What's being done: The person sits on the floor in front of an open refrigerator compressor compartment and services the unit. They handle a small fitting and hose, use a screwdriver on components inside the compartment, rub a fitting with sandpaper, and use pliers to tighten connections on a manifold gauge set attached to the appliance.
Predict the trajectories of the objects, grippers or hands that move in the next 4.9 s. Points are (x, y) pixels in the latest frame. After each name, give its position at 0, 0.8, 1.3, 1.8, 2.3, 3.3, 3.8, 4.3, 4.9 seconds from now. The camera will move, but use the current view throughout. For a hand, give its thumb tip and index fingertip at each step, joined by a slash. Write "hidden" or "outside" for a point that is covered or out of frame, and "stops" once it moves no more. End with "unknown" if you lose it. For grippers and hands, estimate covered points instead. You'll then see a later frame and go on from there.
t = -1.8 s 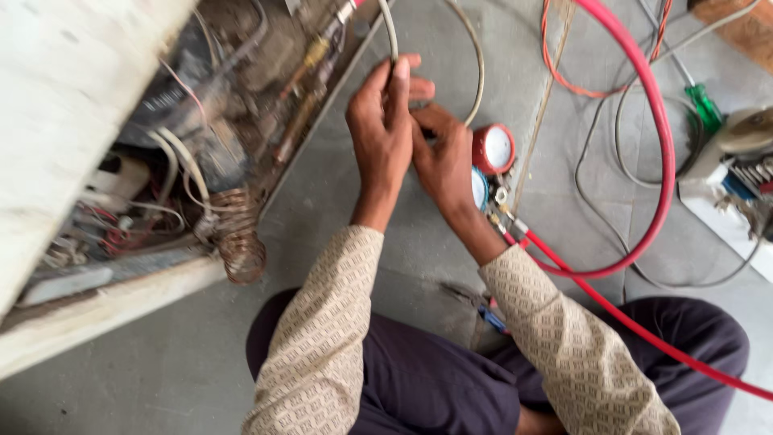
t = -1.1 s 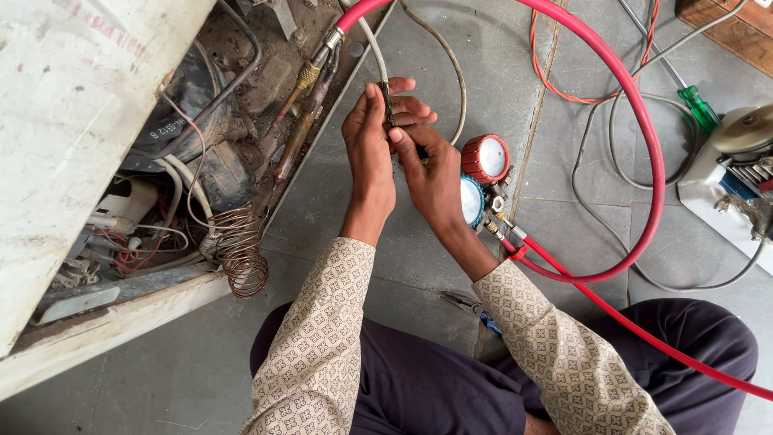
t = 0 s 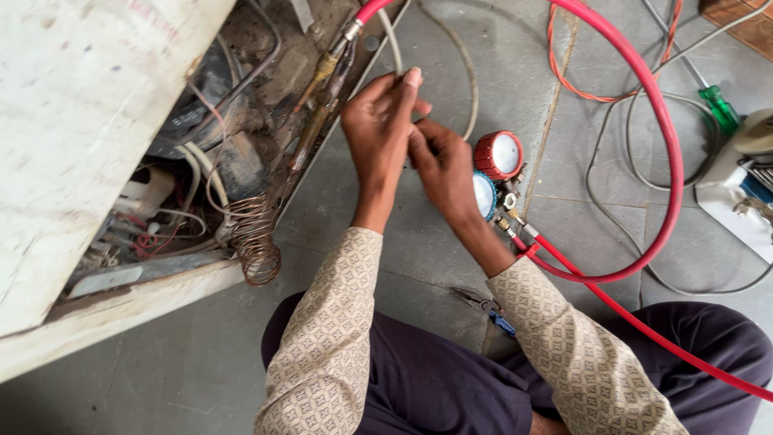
off-white power cord with black taped joint: (407, 111) (400, 115) (388, 112) (395, 115) (404, 110) (400, 104) (391, 108) (367, 110) (388, 142)
long screwdriver with green handle: (700, 80) (700, 80) (700, 80) (700, 80) (682, 70) hidden hidden (533, 342) (482, 324)
left hand: (410, 78)/(415, 77) (398, 86)/(402, 69) (386, 82)/(399, 69) (395, 77)/(406, 73) (402, 76)/(411, 70) (396, 78)/(410, 74) (387, 85)/(395, 84) (359, 94)/(374, 96) (370, 81)/(380, 95)
right hand: (406, 129)/(408, 148) (402, 135)/(401, 139) (718, 22)/(703, 37) (692, 85)/(702, 79) (659, 82)/(673, 88) unknown

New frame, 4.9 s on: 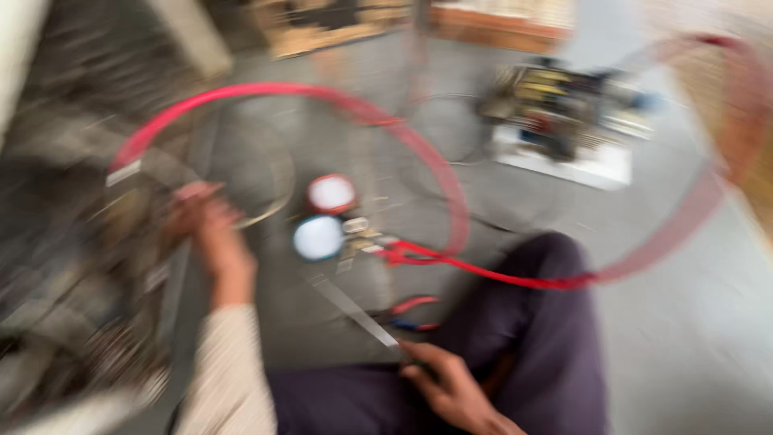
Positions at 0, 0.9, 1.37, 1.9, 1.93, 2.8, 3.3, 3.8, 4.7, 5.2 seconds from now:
off-white power cord with black taped joint: (236, 224) (217, 206) (205, 201) (203, 203) (205, 205) (201, 211) (186, 208) (188, 208) (204, 193) (210, 195)
long screwdriver with green handle: (380, 335) (385, 328) (315, 266) (309, 222) (311, 215) (348, 223) (379, 318) (379, 338) (381, 337) (280, 333)
left hand: (190, 185)/(210, 191) (206, 190)/(220, 188) (203, 210)/(212, 190) (208, 217)/(230, 205) (208, 217)/(230, 206) (202, 210)/(204, 201) (180, 216)/(207, 220) (182, 216)/(214, 220) (212, 201)/(227, 198) (216, 204)/(235, 192)
right hand: (406, 370)/(398, 344) (411, 361)/(395, 336) (358, 303)/(346, 288) (351, 240)/(345, 221) (353, 239)/(346, 220) (384, 270)/(380, 250) (410, 340)/(406, 327) (402, 354)/(400, 335) (410, 361)/(407, 334) (344, 347)/(337, 332)

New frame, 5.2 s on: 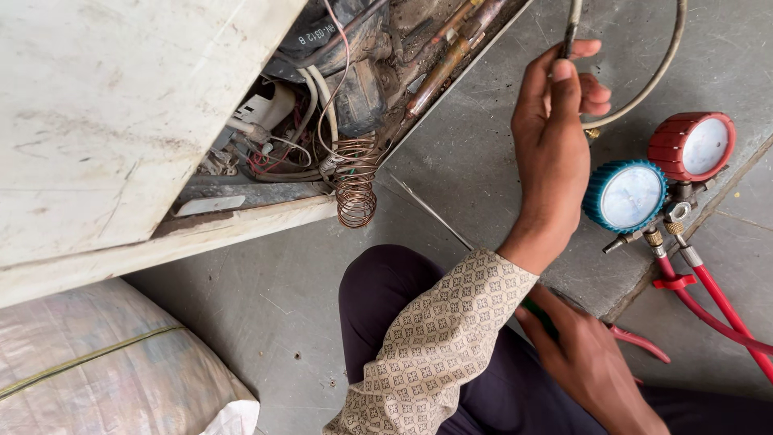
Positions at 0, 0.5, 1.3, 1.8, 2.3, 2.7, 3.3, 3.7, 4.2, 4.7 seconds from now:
off-white power cord with black taped joint: (568, 46) (574, 77) (577, 78) (577, 70) (576, 75) (576, 74) (548, 51) stops
long screwdriver with green handle: (469, 247) (417, 214) (395, 200) (383, 190) (388, 169) (425, 197) (510, 261) (531, 292) (525, 310) (523, 308)
left hand: (568, 68)/(597, 63) (600, 76)/(616, 82) (610, 84)/(616, 87) (613, 80)/(616, 76) (616, 81)/(614, 82) (617, 82)/(614, 80) (619, 123)/(536, 95) (445, 246)/(352, 184) (348, 177)/(307, 128) (364, 194)/(272, 157)
right hand: (526, 322)/(526, 298) (435, 241)/(427, 210) (408, 220)/(401, 197) (402, 211)/(397, 197) (403, 196)/(396, 169) (449, 224)/(443, 199) (552, 322)/(558, 307) (551, 332)/(555, 306) (551, 349)/(546, 314) (548, 347)/(544, 312)

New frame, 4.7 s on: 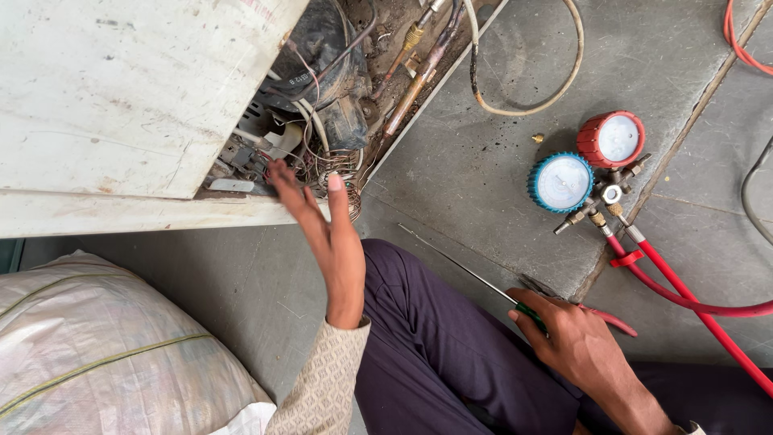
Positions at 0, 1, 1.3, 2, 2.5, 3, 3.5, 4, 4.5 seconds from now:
long screwdriver with green handle: (489, 285) (493, 292) (497, 298) (511, 293) (510, 285) (490, 259) (526, 251) (530, 256) (553, 352)
left hand: (334, 179)/(274, 162) (221, 135)/(231, 111) (212, 114)/(223, 101) (198, 127)/(215, 100) (356, 223)/(314, 188) (492, 236)/(509, 242) (535, 247)/(563, 258) (539, 249)/(558, 267) (546, 263)/(564, 277)
right hand: (511, 316)/(509, 288) (522, 326)/(517, 299) (521, 331)/(518, 303) (532, 329)/(536, 303) (529, 324)/(533, 296) (477, 256)/(473, 230) (369, 133)/(323, 118) (325, 125)/(319, 119) (315, 118)/(306, 102)

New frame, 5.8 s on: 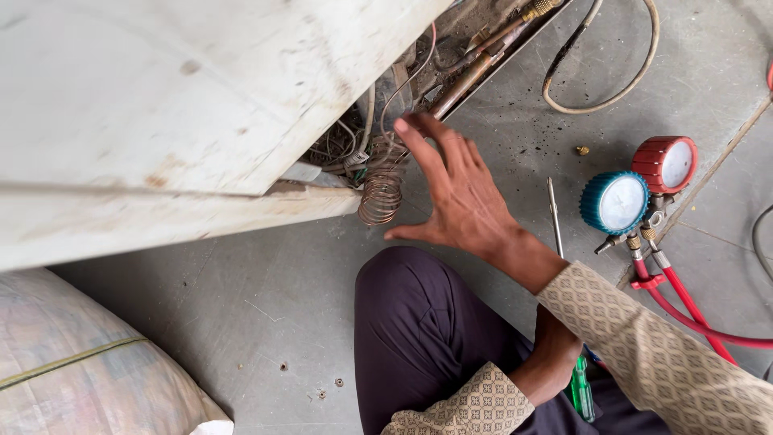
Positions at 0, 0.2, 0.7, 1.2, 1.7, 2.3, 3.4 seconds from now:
coiled copper capillary tube: (383, 181) (382, 182) (385, 163) (374, 156) (379, 157) (368, 154) (367, 154)
left hand: (585, 299)/(589, 293) (589, 297)/(596, 295) (589, 288)/(601, 288) (591, 280)/(605, 282) (589, 281)/(602, 285) (593, 269)/(609, 275) (591, 261)/(608, 271)
right hand: (394, 240)/(404, 122) (380, 230)/(408, 128) (381, 199)/(408, 137) (358, 191)/(407, 122) (364, 208)/(391, 110) (356, 192)/(389, 114) (366, 184)/(393, 115)

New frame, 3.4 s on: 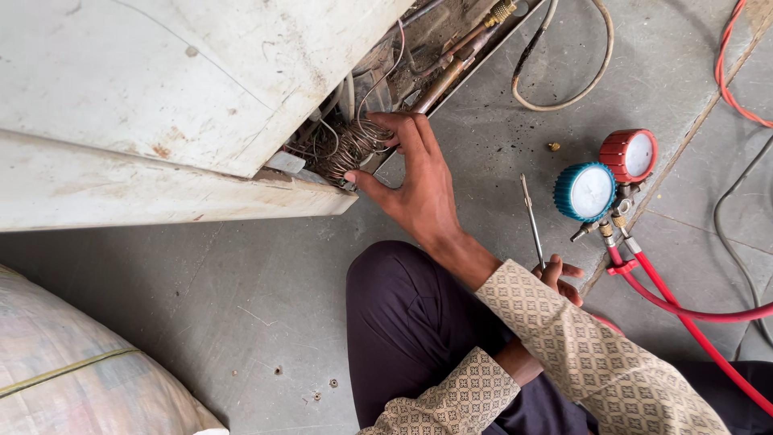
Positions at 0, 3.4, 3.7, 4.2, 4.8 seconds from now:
long screwdriver with green handle: (541, 263) hidden hidden hidden (549, 384)
coiled copper capillary tube: (350, 152) (336, 179) stops
right hand: (350, 180)/(373, 115) (329, 50)/(338, 59) (326, 60)/(333, 64) (337, 86)/(340, 79) (298, 25)/(297, 6)

